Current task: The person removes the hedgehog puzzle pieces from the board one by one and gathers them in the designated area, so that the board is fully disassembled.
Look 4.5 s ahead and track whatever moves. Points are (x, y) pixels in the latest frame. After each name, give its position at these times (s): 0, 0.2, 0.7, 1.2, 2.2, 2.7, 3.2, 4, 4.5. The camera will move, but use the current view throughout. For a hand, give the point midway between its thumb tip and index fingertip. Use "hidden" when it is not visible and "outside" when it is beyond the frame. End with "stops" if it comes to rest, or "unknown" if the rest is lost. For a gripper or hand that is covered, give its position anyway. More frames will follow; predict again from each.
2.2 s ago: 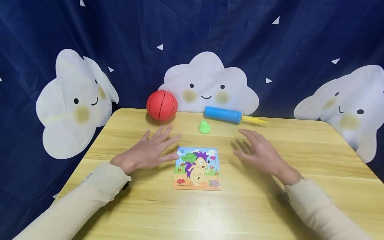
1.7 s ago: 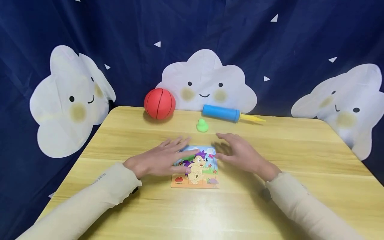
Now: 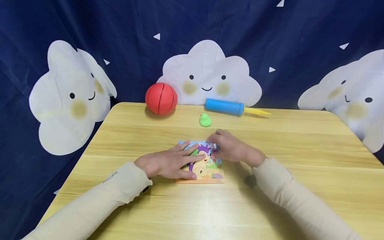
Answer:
puzzle piece with cloud and pink butterfly: (213, 148) (213, 147) (213, 147) (216, 141) (273, 134) (289, 139) (292, 144) stops
right hand: (208, 150) (209, 150) (209, 150) (217, 141) (276, 133) (293, 137) (295, 141) stops

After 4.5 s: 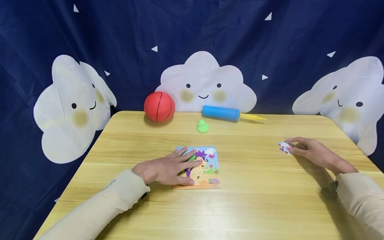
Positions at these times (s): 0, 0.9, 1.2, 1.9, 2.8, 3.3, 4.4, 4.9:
left hand: (196, 173) (190, 176) (184, 176) unknown
right hand: (288, 146) (287, 144) (287, 144) (254, 135) (202, 153) stops

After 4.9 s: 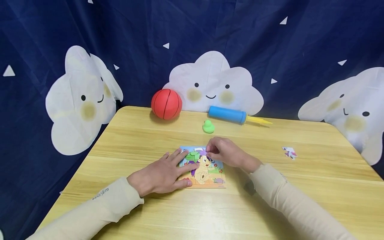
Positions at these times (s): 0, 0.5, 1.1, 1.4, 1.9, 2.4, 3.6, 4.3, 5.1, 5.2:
puzzle piece with purple hedgehog spikes: (201, 153) (201, 152) (201, 153) (201, 152) (213, 146) (246, 143) (275, 151) stops
right hand: (206, 155) (206, 155) (206, 154) (206, 154) (219, 148) (254, 145) (282, 153) (281, 154) (271, 148) (266, 148)

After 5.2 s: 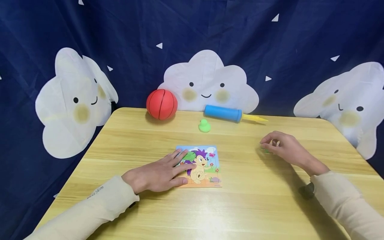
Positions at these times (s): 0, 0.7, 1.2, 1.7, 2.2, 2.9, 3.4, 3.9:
puzzle piece with sky and green leaf: (184, 151) (184, 151) (184, 151) (184, 151) (184, 153) (185, 152) (199, 149) (217, 147)
left hand: (190, 174) (181, 174) (181, 174) unknown
right hand: (262, 146) (223, 143) (199, 153) (190, 158) (188, 158) (189, 156) (203, 153) (221, 151)

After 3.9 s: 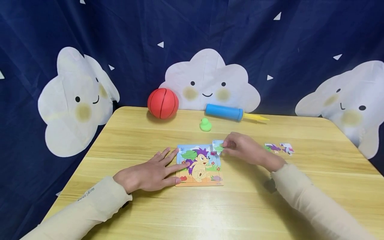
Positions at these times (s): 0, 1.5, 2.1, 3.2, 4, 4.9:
puzzle piece with sky and green leaf: (218, 147) (255, 143) (254, 146) hidden (253, 145) (253, 145)
right hand: (223, 151) (260, 147) (259, 149) (238, 154) (212, 163) (211, 164)

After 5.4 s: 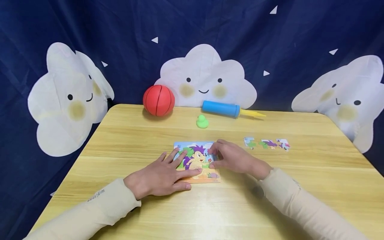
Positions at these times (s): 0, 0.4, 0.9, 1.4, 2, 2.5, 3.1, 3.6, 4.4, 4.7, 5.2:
puzzle piece with hedgehog snout and flower: (208, 159) (208, 159) (208, 158) (207, 157) (211, 154) (234, 149) (282, 145) (294, 157) (290, 158) stops
right hand: (208, 161) (208, 161) (208, 161) (209, 160) (214, 155) (239, 150) (288, 146) (301, 155) (294, 156) stops

